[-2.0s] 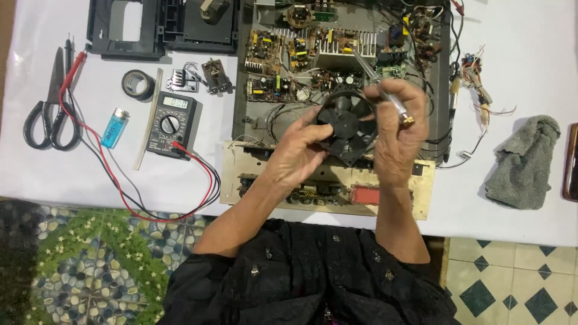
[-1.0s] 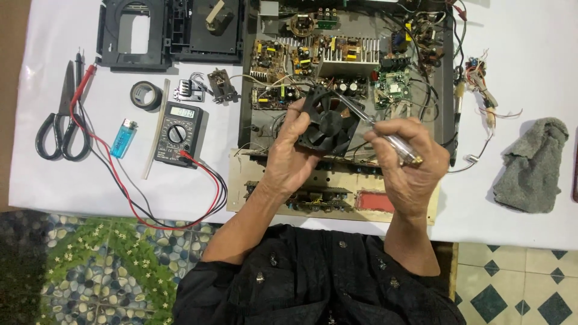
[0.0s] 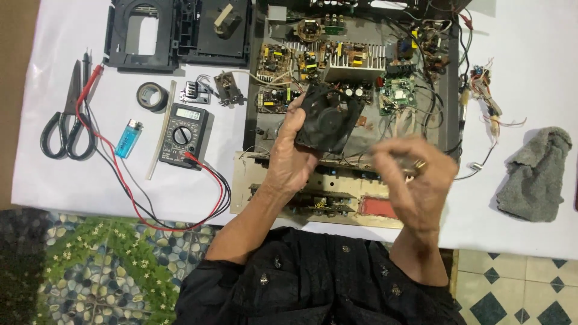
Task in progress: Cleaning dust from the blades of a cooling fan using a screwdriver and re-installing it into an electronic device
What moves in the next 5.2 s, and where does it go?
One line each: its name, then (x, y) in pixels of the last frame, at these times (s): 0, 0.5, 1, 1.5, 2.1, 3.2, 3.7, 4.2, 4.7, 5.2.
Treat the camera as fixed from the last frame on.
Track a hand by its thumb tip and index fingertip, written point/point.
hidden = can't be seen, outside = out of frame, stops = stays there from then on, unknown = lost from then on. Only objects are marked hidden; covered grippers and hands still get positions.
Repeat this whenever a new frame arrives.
black cooling fan: (329, 119) (328, 116) (323, 109) (334, 120) (322, 102) (322, 82) (338, 71) (339, 74) (340, 71) (341, 75)
clear-handled screwdriver: (397, 157) (395, 122) (426, 128) (379, 107) (420, 122) (379, 106) (395, 98) (397, 92) (382, 112) (387, 101)
left hand: (299, 113)/(306, 99) (301, 112)/(313, 99) (300, 104)/(310, 97) (312, 106)/(329, 97) (292, 97)/(326, 98) (296, 79)/(316, 84) (325, 71)/(332, 70) (326, 75)/(329, 68) (326, 72)/(332, 68) (329, 79)/(331, 71)
right hand: (375, 152)/(374, 149) (385, 118)/(383, 113) (417, 114)/(412, 109) (369, 109)/(373, 100) (439, 128)/(421, 115) (386, 99)/(378, 95) (396, 87)/(389, 86) (406, 87)/(399, 83) (386, 104)/(380, 104) (411, 88)/(397, 96)

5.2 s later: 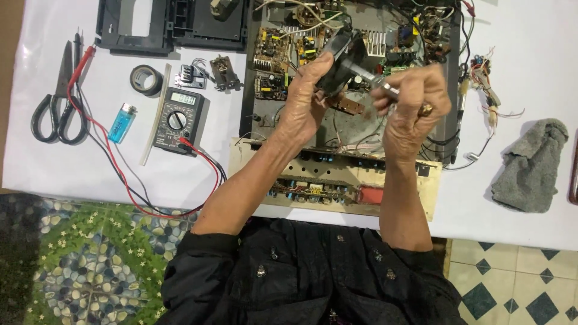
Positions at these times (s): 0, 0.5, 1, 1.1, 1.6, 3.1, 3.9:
clear-handled screwdriver: (387, 88) (375, 102) (381, 95) (402, 93) (389, 94) (367, 104) (390, 97)
right hand: (411, 74)/(397, 83) (389, 82)/(376, 97) (390, 77)/(380, 93) (410, 69)/(404, 81) (412, 75)/(397, 88) (379, 88)/(371, 102) (396, 77)/(384, 89)

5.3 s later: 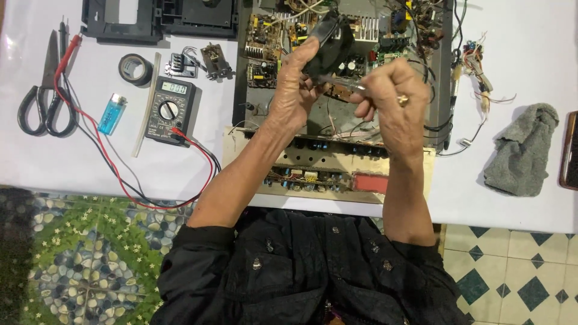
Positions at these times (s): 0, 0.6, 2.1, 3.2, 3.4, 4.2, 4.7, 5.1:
black cooling fan: (329, 45) (331, 47) (329, 47) (316, 47) (318, 48) (328, 54) (338, 57) (338, 61)
clear-handled screwdriver: (364, 89) (370, 81) (368, 94) (400, 68) (384, 68) (392, 89) (404, 75) (401, 71)
left hand: (314, 50)/(314, 41) (314, 49)/(317, 47) (312, 49)/(318, 47) (293, 44)/(306, 44) (298, 45)/(317, 50) (311, 54)/(319, 51) (321, 59)/(322, 50) (322, 61)/(325, 57)
right hand: (374, 73)/(367, 86) (385, 61)/(372, 74) (382, 72)/(369, 88) (401, 75)/(409, 66) (390, 74)/(392, 66) (387, 77)/(381, 79) (394, 66)/(395, 65) (400, 64)/(397, 62)

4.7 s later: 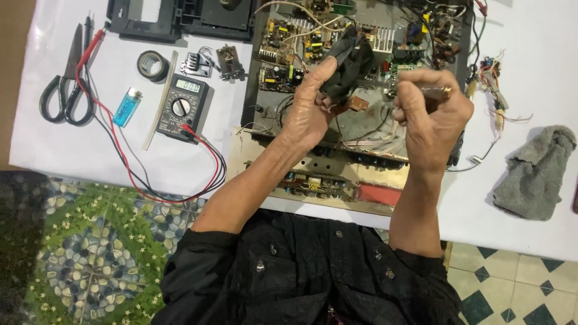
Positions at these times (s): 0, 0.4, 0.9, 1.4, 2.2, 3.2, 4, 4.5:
clear-handled screwdriver: (412, 88) (410, 84) (402, 91) (390, 97) (385, 92) (416, 96) (400, 93) (400, 93)
left hand: (330, 67)/(334, 58) (331, 69)/(336, 65) (333, 68)/(335, 61) (332, 65)/(338, 60) (325, 63)/(336, 61) (317, 62)/(338, 67) (323, 66)/(336, 70) (322, 66)/(337, 72)
right hand: (403, 79)/(404, 78) (409, 78)/(405, 76) (407, 86)/(400, 82) (389, 94)/(383, 88) (387, 90)/(379, 85) (420, 93)/(418, 88) (393, 85)/(393, 81) (398, 95)/(401, 89)

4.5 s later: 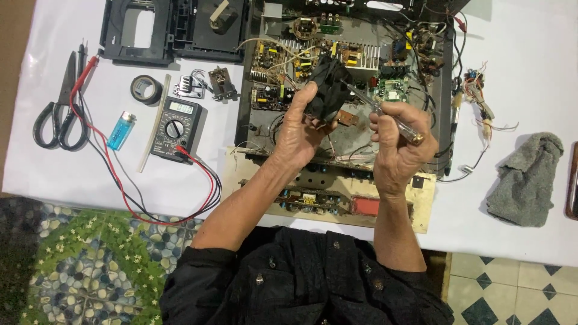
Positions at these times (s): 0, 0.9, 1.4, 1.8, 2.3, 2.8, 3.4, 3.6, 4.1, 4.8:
clear-handled screwdriver: (384, 113) (391, 123) (380, 115) (397, 131) (391, 129) (378, 129) (398, 127) (374, 130) (377, 113) (373, 125)
left hand: (309, 88)/(324, 92) (309, 89)/(322, 92) (308, 90)/(322, 91) (307, 87)/(324, 93) (309, 89)/(323, 93) (308, 91)/(322, 91) (307, 92)/(323, 89) (303, 91)/(319, 89) (309, 93)/(321, 85) (307, 92)/(314, 85)
right hand: (382, 115)/(384, 109) (393, 120)/(389, 114) (378, 119)/(380, 112) (398, 124)/(394, 122) (414, 126)/(394, 122) (374, 111)/(368, 119) (404, 103)/(390, 110) (383, 113)/(370, 124) (393, 112)/(383, 114) (380, 111)/(367, 125)

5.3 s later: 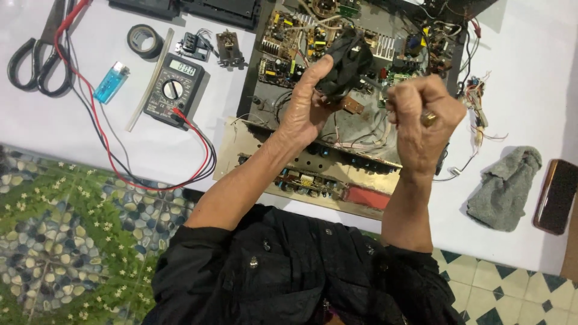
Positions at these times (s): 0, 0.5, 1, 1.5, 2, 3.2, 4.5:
black cooling fan: (347, 66) (348, 67) (347, 69) (352, 74) (350, 73) (352, 75) (356, 75)
clear-handled screwdriver: (405, 103) (394, 102) (393, 100) (389, 103) (387, 109) (412, 98) (445, 134)
left hand: (327, 66)/(333, 60) (329, 65)/(337, 61) (328, 68)/(335, 64) (334, 68)/(341, 68) (333, 67)/(339, 66) (334, 69)/(340, 69) (336, 73)/(350, 62)
right hand: (405, 82)/(391, 96) (392, 86)/(384, 92) (393, 82)/(382, 94) (410, 80)/(392, 95) (383, 99)/(375, 100) (408, 97)/(408, 91) (460, 144)/(459, 133)

